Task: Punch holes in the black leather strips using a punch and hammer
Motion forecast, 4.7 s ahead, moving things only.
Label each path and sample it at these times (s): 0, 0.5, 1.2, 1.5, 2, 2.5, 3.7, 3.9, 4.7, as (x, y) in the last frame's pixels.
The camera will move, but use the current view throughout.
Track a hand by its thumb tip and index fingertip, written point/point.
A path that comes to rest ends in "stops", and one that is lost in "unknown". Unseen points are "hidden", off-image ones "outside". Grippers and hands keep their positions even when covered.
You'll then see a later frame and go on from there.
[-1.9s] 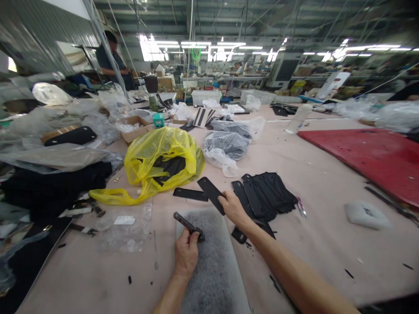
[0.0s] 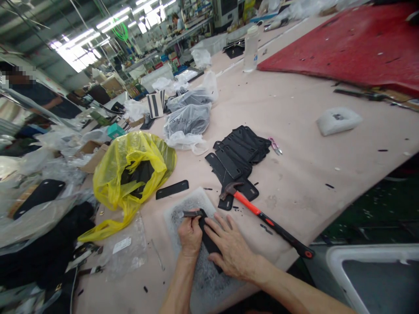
claw hammer with red and black handle: (261, 215) (258, 217) (221, 212) (221, 202) (244, 200) (251, 203) stops
metal hole punch: (191, 214) (194, 214) (195, 211) (196, 211) (195, 212) (192, 211) (186, 222) (187, 223) (197, 222)
black leather strip: (209, 239) (213, 244) (213, 244) (213, 244) (213, 244) (210, 241) (196, 210) stops
left hand: (196, 216)/(199, 212) (197, 217)/(200, 213) (196, 218)/(200, 214) (197, 217)/(200, 212) (195, 217)/(199, 213) (195, 214)/(197, 214) (196, 226)/(199, 219) (197, 226)/(200, 220) (202, 227)/(204, 222)
right hand: (213, 254)/(204, 227) (255, 222)/(257, 222) (210, 226)/(223, 232) (209, 215)/(224, 223) (238, 197)/(243, 208) (214, 267)/(202, 235) (210, 235)/(198, 208) (210, 235)/(198, 208) (250, 209)/(249, 205)

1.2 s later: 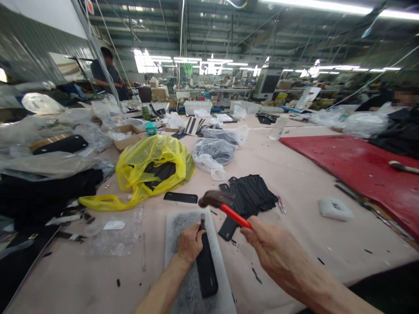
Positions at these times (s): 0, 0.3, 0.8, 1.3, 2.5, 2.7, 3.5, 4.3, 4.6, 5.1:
claw hammer with red and black handle: (247, 225) (251, 218) (250, 232) (253, 239) (253, 239) (253, 239) (250, 238) (262, 232) (263, 227) (258, 237)
metal hole punch: (202, 222) (203, 223) (202, 223) (200, 221) (192, 228) (193, 229) (201, 234) (205, 234) (206, 236) (203, 232)
black leather strip: (206, 263) (206, 263) (206, 263) (204, 257) (200, 223) stops
left hand: (201, 229)/(205, 227) (202, 229)/(205, 226) (201, 228)/(204, 226) (201, 225)/(202, 226) (201, 235)/(203, 232) (201, 236)/(204, 232) (203, 240)/(207, 236) (203, 240)/(206, 239) stops
right hand: (242, 229)/(247, 240) (244, 221)/(250, 233) (247, 227)/(247, 238) (205, 283)/(203, 246) (208, 251)/(205, 221) (208, 251)/(206, 221) (250, 244)/(249, 240) (258, 240)/(265, 252) (260, 235)/(268, 247) (257, 233)/(259, 248)

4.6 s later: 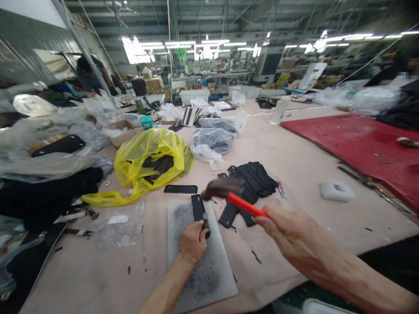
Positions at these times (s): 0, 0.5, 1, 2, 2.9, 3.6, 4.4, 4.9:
claw hammer with red and black handle: (259, 214) (257, 223) (251, 233) stops
metal hole punch: (205, 224) (202, 221) (201, 223) (174, 216) (177, 215) (178, 217) (192, 207) (197, 209)
black leather strip: (199, 214) (199, 214) (199, 212) (224, 186) (222, 183) stops
black leather strip: (181, 188) (181, 188) (181, 188) (181, 188) (197, 187) (207, 238) stops
left hand: (203, 228)/(206, 226) (203, 227)/(205, 229) (203, 227)/(205, 224) (183, 220)/(185, 220) (183, 220)/(186, 220) (186, 221)/(188, 219) (200, 211)/(202, 210) (202, 213)/(205, 211)
right hand: (254, 221)/(263, 232) (255, 219)/(257, 233) (208, 235)/(204, 219) (232, 192)/(230, 183) (200, 187)/(201, 187) (206, 245)/(205, 222) (210, 255)/(206, 227) (209, 254)/(207, 226)

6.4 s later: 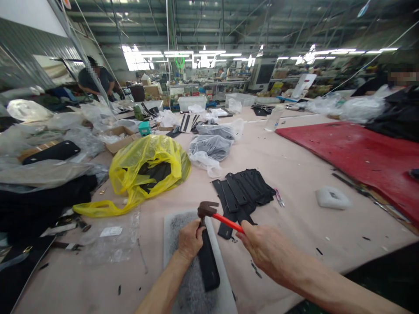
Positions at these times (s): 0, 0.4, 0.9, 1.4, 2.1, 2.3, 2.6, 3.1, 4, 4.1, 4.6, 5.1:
claw hammer with red and black handle: (238, 229) (243, 230) (229, 221) (234, 234) stops
metal hole punch: (201, 223) (198, 221) (198, 223) (179, 207) (187, 231) (188, 231) (189, 231) (188, 231) (186, 232) (186, 232) (187, 237) (194, 241)
black leather strip: (208, 259) (208, 259) (208, 259) (203, 254) (207, 259) (206, 259) (205, 256) (205, 256) (199, 229) (199, 229) (200, 227) (202, 226)
left hand: (199, 227)/(203, 225) (200, 226)/(202, 227) (200, 226)/(201, 225) (189, 212)/(189, 214) (195, 238)/(198, 234) (194, 238)/(198, 234) (194, 238)/(198, 234) (194, 238)/(197, 234) (195, 238)/(197, 234) (195, 240)/(198, 236) (198, 243)/(200, 239) (199, 245)/(203, 240)
right hand: (241, 228)/(250, 238) (244, 232)/(247, 242) (226, 232)/(223, 218) (204, 265)/(202, 238) (204, 229)/(201, 229) (204, 230)/(202, 233) (237, 244)/(234, 243) unknown

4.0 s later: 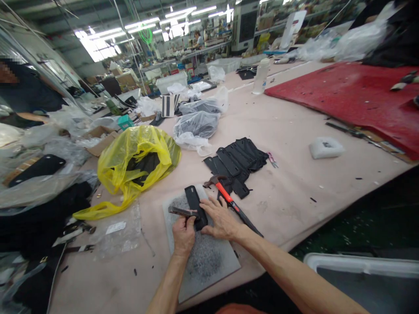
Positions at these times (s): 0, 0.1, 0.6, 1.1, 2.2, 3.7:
claw hammer with red and black handle: (232, 203) (232, 203) (232, 203) (232, 203) (233, 215) (280, 218)
metal hole punch: (183, 212) (183, 212) (185, 216) (192, 218) (199, 217) (193, 216)
left hand: (192, 215)/(195, 212) (193, 217)/(196, 212) (196, 219)/(198, 215) (198, 220)/(201, 216) (197, 221)/(201, 219) (196, 220)/(199, 215)
right hand: (203, 231)/(199, 205) (206, 230)/(200, 206) (208, 226)/(200, 205) (211, 221)/(204, 204) (233, 222)/(245, 229) (204, 224)/(197, 214)

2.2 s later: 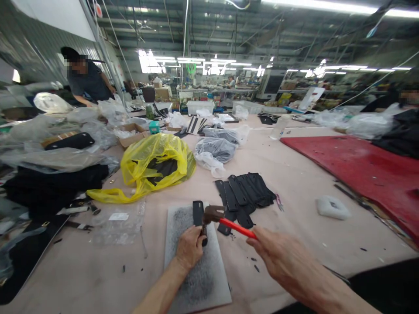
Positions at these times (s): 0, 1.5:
claw hammer with red and black handle: (249, 233) (282, 257)
right hand: (251, 238)/(258, 248) (207, 238)/(202, 226)

